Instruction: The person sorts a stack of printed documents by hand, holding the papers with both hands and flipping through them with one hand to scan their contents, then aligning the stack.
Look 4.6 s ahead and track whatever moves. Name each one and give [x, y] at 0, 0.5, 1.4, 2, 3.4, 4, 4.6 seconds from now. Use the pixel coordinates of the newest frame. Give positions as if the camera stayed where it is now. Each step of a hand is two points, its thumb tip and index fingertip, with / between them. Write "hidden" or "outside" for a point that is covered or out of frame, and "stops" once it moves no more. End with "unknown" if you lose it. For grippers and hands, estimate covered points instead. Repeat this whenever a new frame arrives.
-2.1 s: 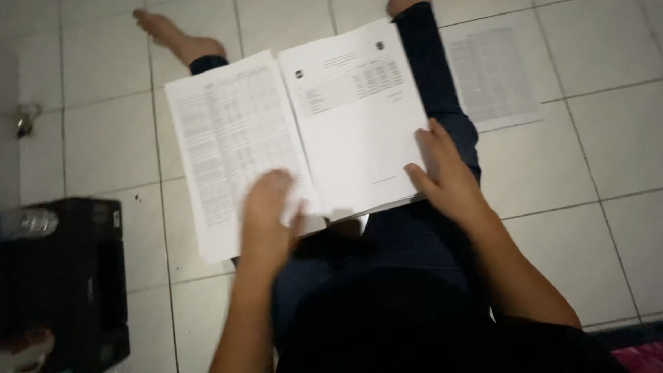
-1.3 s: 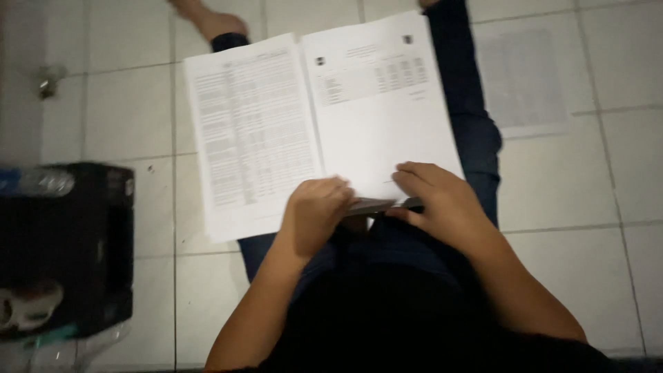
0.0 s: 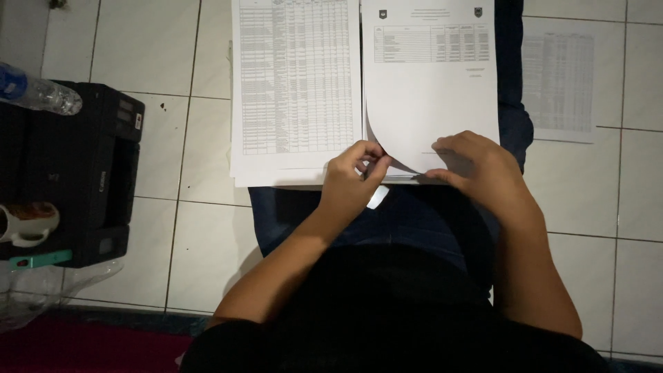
thick stack of printed documents: [430, 88] [432, 88] [402, 147] [403, 141] [381, 104] [377, 82] [370, 87]
sheet with two crests and a small table: [430, 85] [432, 85] [431, 80] [431, 75] [439, 77] stops
left hand: [394, 159]/[382, 157] [397, 162]/[384, 161] [384, 159]/[377, 149] [390, 154]/[390, 153] [434, 163]/[410, 110] [434, 181]/[420, 114] [425, 138]/[399, 104]
right hand: [430, 177]/[435, 148] [431, 177]/[436, 149] [444, 165]/[438, 149] [442, 147]/[449, 152] [455, 131]/[435, 144] [424, 142]/[418, 152] [429, 149]/[432, 150]

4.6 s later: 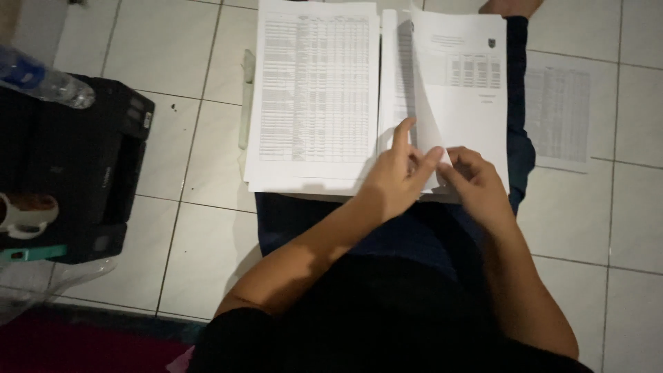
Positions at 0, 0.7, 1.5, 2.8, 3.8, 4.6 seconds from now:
stack of printed spreadsheet pages: [315, 95] [315, 95] [292, 164] [311, 93] [311, 93] [299, 91]
thick stack of printed documents: [397, 104] [359, 142] [359, 142] [359, 142] [423, 164] [375, 107]
sheet with two crests and a small table: [458, 98] [448, 92] [293, 71] [551, 70] [439, 91] [386, 50]
left hand: [441, 155]/[414, 122] [403, 147]/[395, 102] [256, 161]/[265, 148] [392, 184]/[391, 167] [406, 185]/[389, 158] [271, 183]/[262, 160]
right hand: [438, 166]/[440, 167] [467, 186]/[448, 150] [314, 147]/[295, 123] [553, 120]/[540, 120] [446, 172]/[426, 150] [443, 121]/[430, 99]

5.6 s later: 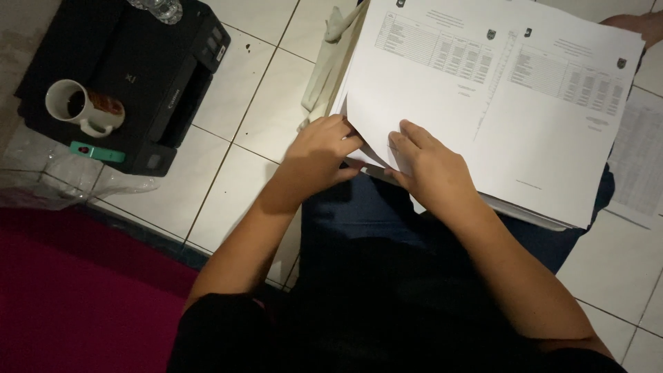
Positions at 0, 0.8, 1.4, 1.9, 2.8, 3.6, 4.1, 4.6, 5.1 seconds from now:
stack of printed spreadsheet pages: [357, 150] [360, 151] [356, 149] [364, 135] [364, 137] [370, 148] [369, 153] [371, 144] [372, 150]
left hand: [355, 173]/[357, 146] [363, 160]/[357, 148] [352, 141]/[340, 111] [341, 137]/[336, 118] [345, 137]/[335, 121] [377, 144]/[359, 118] [369, 138]/[358, 122] [354, 143]/[362, 139] [378, 125]/[372, 124]
right hand: [397, 177]/[393, 138] [396, 171]/[390, 138] [398, 167]/[400, 135] [404, 155]/[401, 133] [405, 155]/[403, 134] [406, 154]/[405, 134] [400, 159]/[404, 134] [408, 149]/[406, 131] [405, 148]/[409, 131]

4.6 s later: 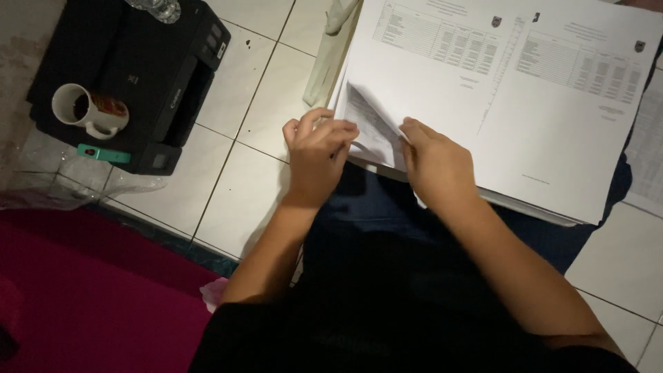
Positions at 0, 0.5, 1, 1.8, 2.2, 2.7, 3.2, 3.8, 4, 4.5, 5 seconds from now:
stack of printed spreadsheet pages: [370, 140] [370, 146] [419, 71] [423, 72] [393, 90] [387, 150] [377, 146] [378, 147] [375, 144] [370, 154] [366, 152]
sheet with two crests and a small table: [427, 70] [428, 68] [487, 77] [584, 93] [466, 45] [427, 63] [426, 62] [424, 64] [422, 66] [412, 74] [405, 67]
left hand: [350, 140]/[358, 136] [373, 122]/[366, 120] [505, 198]/[502, 171] [453, 149]/[455, 141] [380, 167]/[376, 143] [385, 170]/[382, 144] [357, 165]/[366, 140] [362, 163]/[362, 134] [361, 162]/[360, 132] [352, 173]/[358, 146] [351, 155]/[351, 151]

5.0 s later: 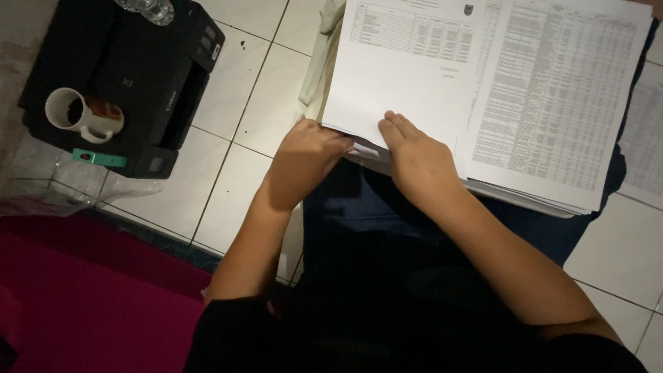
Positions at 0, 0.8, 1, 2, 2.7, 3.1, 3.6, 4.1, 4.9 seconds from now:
stack of printed spreadsheet pages: [365, 150] [359, 155] [359, 157] [356, 155] [357, 149] [360, 137] [363, 139] [364, 146] [360, 139]
left hand: [351, 153]/[350, 149] [345, 152]/[342, 156] [343, 152]/[341, 156] [346, 166]/[338, 148] [353, 156]/[342, 135] [348, 146]/[328, 134] [328, 153]/[343, 133] [345, 133]/[335, 117] [350, 147]/[331, 126]
right hand: [397, 145]/[383, 125] [386, 170]/[385, 130] [385, 172]/[384, 130] [388, 172]/[384, 130] [395, 163]/[384, 130] [407, 147]/[392, 119] [405, 148]/[390, 123] [399, 149]/[391, 127] [397, 148]/[392, 126]

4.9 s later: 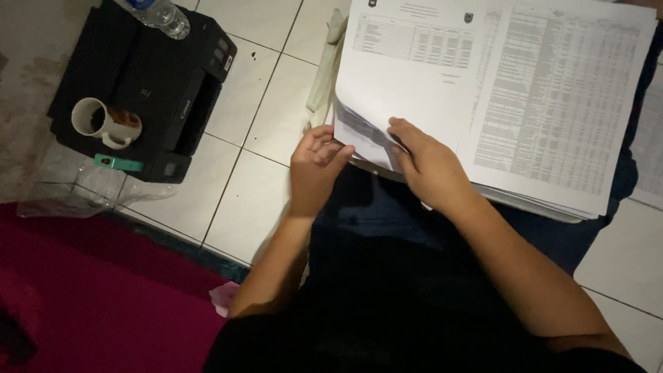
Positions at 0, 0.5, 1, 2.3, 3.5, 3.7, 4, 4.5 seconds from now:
stack of printed spreadsheet pages: [363, 143] [362, 140] [355, 157] [407, 55] outside outside outside outside
thick stack of printed documents: [561, 106] [561, 106] [561, 106] [595, 14] outside outside [514, 71] [524, 67]
sheet with two crests and a small table: [406, 70] [405, 70] [407, 76] [534, 87] outside outside outside outside
small folding table with pale cloth cover: [324, 67] [324, 67] [324, 67] [462, 169] [477, 62] [461, 67] [450, 73] [470, 69]
left hand: [350, 149]/[333, 130] [344, 145]/[326, 124] [326, 149]/[307, 134] [395, 128]/[382, 112] [422, 3]/[404, 12] [419, 8]/[408, 12] [406, 11]/[405, 21] [420, 14]/[418, 27]
right hand: [395, 150]/[391, 129] [395, 150]/[389, 131] [396, 157]/[386, 128] [620, 131]/[631, 117] outside [631, 38]/[661, 21] [625, 38]/[635, 38] [635, 33]/outside

